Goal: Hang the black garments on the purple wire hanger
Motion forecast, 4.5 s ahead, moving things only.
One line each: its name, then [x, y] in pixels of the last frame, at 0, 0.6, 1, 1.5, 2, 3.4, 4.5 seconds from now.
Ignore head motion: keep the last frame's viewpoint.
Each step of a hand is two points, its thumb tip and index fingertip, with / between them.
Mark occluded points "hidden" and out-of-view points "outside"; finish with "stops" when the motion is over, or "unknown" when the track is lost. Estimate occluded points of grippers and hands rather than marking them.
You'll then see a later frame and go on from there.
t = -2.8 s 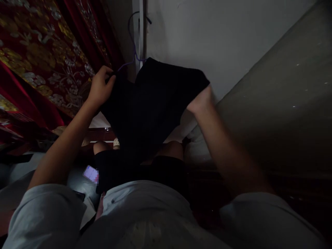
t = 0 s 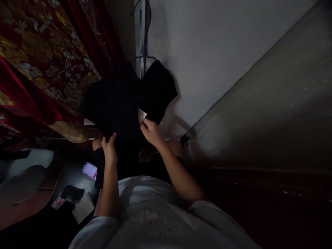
black garment: [127, 104] [137, 99] [137, 101] [136, 100] [133, 100] [133, 133] [142, 122]
left hand: [117, 131]/[113, 130] [151, 141]/[147, 133] [145, 139]/[144, 140] [142, 138]/[143, 140] [140, 128]/[139, 123] unknown
right hand: [138, 121]/[141, 128] [146, 136]/[152, 127] [143, 138]/[146, 140] [147, 137]/[148, 140] [150, 71]/[151, 82] [144, 130]/[145, 125] [160, 90]/[170, 96]

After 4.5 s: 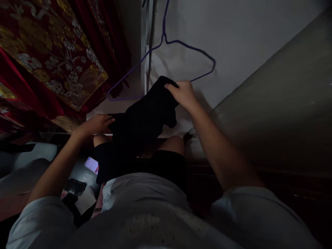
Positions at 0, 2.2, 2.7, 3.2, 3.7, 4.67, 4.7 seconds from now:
black garment: [144, 119] [146, 106] [122, 124] [143, 73] [148, 93] [144, 94] [145, 94]
purple wire hanger: [163, 59] [128, 53] [100, 78] [146, 0] [146, 49] stops
left hand: [111, 115]/[108, 116] [120, 32]/[145, 50] [112, 81]/[107, 87] unknown
right hand: [164, 85]/[175, 92] [177, 141]/[167, 118] [164, 100]/[161, 100] [221, 13]/[212, 42] [221, 53]/[214, 75] [146, 138]/[150, 134] [146, 137]/[151, 135]

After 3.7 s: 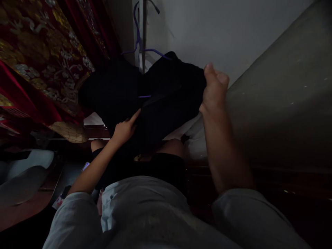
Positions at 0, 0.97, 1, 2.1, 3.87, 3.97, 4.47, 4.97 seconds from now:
black garment: [143, 98] [140, 99] [140, 99] [138, 100] [143, 107] [143, 113] [137, 128] [152, 129]
left hand: [135, 125]/[138, 111] [145, 140]/[143, 137] [145, 140]/[144, 138] [143, 141]/[143, 138] [108, 116]/[111, 123] [114, 119]/[115, 124] [142, 119]/[141, 118] [136, 143]/[137, 139]
right hand: [207, 62]/[202, 81] [143, 141]/[147, 138] [143, 141]/[147, 138] [145, 138]/[145, 141] [140, 119]/[140, 125] [150, 122]/[150, 127] [136, 134]/[136, 131] [150, 103]/[153, 101]

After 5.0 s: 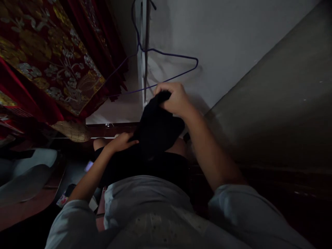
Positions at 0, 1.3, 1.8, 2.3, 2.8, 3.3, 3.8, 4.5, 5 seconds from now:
black garment: [156, 128] [153, 99] [163, 94] [150, 97] [132, 115] [127, 159] [149, 97] [134, 102] [142, 99]
purple wire hanger: [144, 66] [144, 53] [139, 52] [137, 52] [98, 59] [119, 96] [172, 39] [153, 51] [153, 51]
left hand: [139, 141]/[139, 138] [119, 78]/[122, 74] [114, 64]/[112, 76] [119, 64]/[117, 68] [112, 53]/[117, 64] [138, 92]/[149, 84] unknown

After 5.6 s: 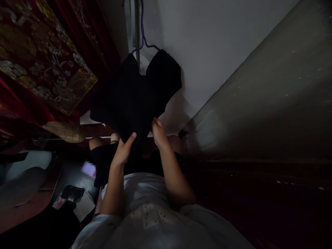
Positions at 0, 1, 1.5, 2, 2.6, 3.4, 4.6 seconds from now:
black garment: [136, 95] [132, 97] [139, 106] [135, 103] [140, 125] [136, 121] [152, 108]
purple wire hanger: [144, 47] [144, 47] [144, 47] [144, 47] [144, 47] [144, 47] [143, 56]
left hand: [133, 131]/[130, 128] [144, 126]/[143, 123] [135, 65]/[137, 69] [97, 118]/[101, 119] [145, 111]/[145, 112] [119, 128]/[116, 129] [115, 74]/[120, 66]
right hand: [147, 117]/[147, 124] [149, 54]/[144, 72] [144, 76]/[143, 92] [139, 117]/[138, 126] [140, 122]/[137, 121] unknown

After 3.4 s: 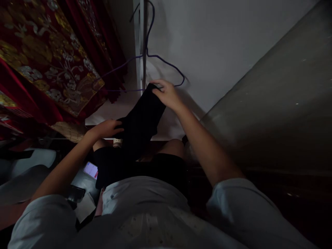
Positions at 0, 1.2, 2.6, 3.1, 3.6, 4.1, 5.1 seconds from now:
black garment: [140, 123] [157, 111] [154, 103] [143, 129] [118, 125] [115, 128] [142, 102]
purple wire hanger: [144, 71] [150, 62] [154, 38] [141, 79] [104, 95] [96, 88] [139, 59]
left hand: [123, 130]/[120, 131] [123, 78]/[128, 71] [122, 46]/[130, 48] [128, 68]/[139, 75] [109, 103]/[114, 105] [93, 81]/[86, 92] [143, 133]/[142, 131]

